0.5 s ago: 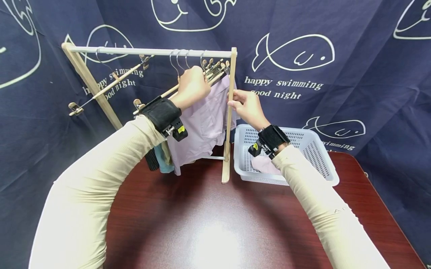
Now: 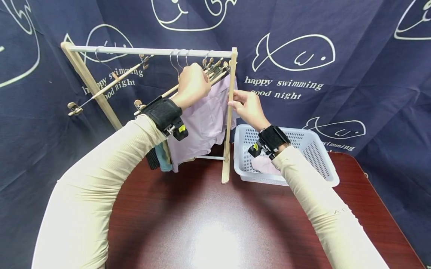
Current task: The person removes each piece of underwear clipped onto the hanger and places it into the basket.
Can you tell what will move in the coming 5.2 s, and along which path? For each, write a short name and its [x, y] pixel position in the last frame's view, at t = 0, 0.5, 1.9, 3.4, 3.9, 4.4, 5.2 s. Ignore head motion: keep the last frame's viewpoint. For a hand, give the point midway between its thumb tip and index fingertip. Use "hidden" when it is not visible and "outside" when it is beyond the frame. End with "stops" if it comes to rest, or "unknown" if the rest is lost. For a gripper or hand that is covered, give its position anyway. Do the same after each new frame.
lilac underwear: [200, 122] [200, 118] [192, 119] [185, 144] [187, 157] [209, 180] [224, 184]
wooden clip hanger: [204, 85] [204, 83] [197, 81] [181, 112] [183, 127] [197, 146] [219, 157]
left hand: [206, 83] [208, 83] [201, 83] [185, 115] [185, 130] [200, 147] [220, 160]

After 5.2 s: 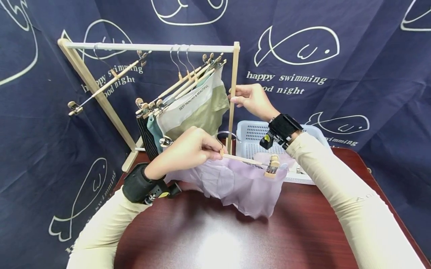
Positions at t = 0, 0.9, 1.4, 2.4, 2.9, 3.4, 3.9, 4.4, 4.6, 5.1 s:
lilac underwear: [228, 182] [226, 179] [226, 177] [227, 176] [227, 176] [222, 183] [198, 191] [197, 191] [198, 191] [198, 195]
wooden clip hanger: [222, 155] [222, 152] [221, 151] [225, 149] [226, 149] [228, 149] [230, 150] [233, 150] stops
left hand: [224, 157] [223, 155] [223, 154] [227, 153] [228, 152] [230, 153] [232, 154] [232, 155] [234, 157] [239, 154]
right hand: [234, 95] [243, 88] [263, 120] [268, 155] [267, 155] [270, 154] [270, 155] [275, 149] [276, 147] [275, 125]

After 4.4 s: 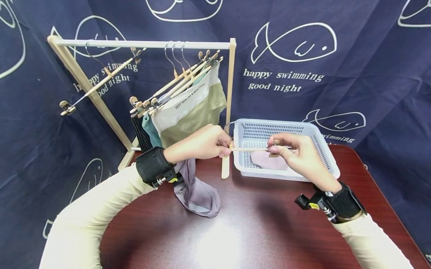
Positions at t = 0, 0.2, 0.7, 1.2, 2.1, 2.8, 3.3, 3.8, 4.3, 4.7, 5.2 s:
lilac underwear: [195, 191] [196, 191] [196, 195] [197, 197] [206, 203] [208, 206] stops
wooden clip hanger: [231, 149] [232, 150] [233, 149] [234, 145] [235, 142] [233, 143] [234, 143] [234, 143] [234, 143] [236, 141] [238, 138]
left hand: [230, 154] [232, 156] [237, 153] [240, 146] [242, 145] [242, 145] [243, 145] [243, 144] [243, 145] [244, 144] [246, 142]
right hand: [273, 147] [274, 146] [273, 123] [257, 137] [214, 187] [218, 187] [220, 186] [221, 186] [221, 185] [223, 183] [219, 182]

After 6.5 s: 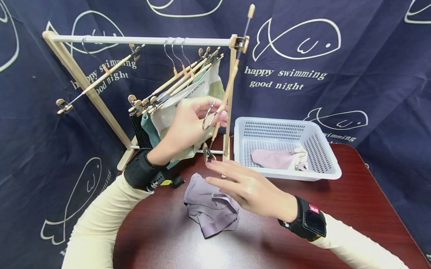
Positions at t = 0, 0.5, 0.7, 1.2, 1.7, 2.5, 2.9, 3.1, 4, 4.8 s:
lilac underwear: [211, 208] [211, 208] [211, 208] [207, 207] [207, 206] [206, 204] [206, 204] [208, 198] [264, 128] [286, 129]
wooden clip hanger: [224, 105] [191, 103] [182, 108] [179, 117] [180, 123] [182, 125] [182, 128] [182, 129] stops
left hand: [231, 113] [200, 108] [192, 111] [188, 120] [189, 126] [191, 128] [190, 132] stops
right hand: [220, 185] [216, 189] [216, 200] [222, 219] [219, 218] [220, 218] [221, 212] [224, 199] [284, 116] [298, 117]

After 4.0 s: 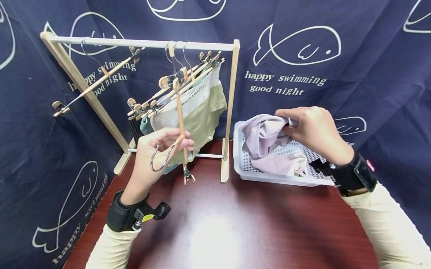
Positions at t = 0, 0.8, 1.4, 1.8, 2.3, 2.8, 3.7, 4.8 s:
lilac underwear: [265, 134] [286, 135] [285, 145] [280, 148] [280, 149] [279, 149] [301, 149] [301, 149]
wooden clip hanger: [182, 135] [183, 136] [181, 137] [181, 137] [182, 136] [180, 134] [178, 129] [94, 78]
left hand: [190, 140] [190, 140] [188, 141] [188, 141] [190, 140] [187, 140] [186, 134] [105, 81]
right hand: [285, 122] [298, 123] [296, 134] [289, 148] [289, 151] [288, 148] [272, 121] [231, 99]

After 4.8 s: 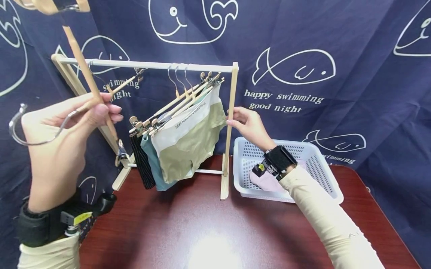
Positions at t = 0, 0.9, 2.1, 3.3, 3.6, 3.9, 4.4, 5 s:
wooden clip hanger: [98, 99] [117, 128] [119, 91] [124, 95] stops
left hand: [109, 102] [123, 131] [128, 92] [131, 95] [130, 94] [131, 96] [128, 94] [118, 81]

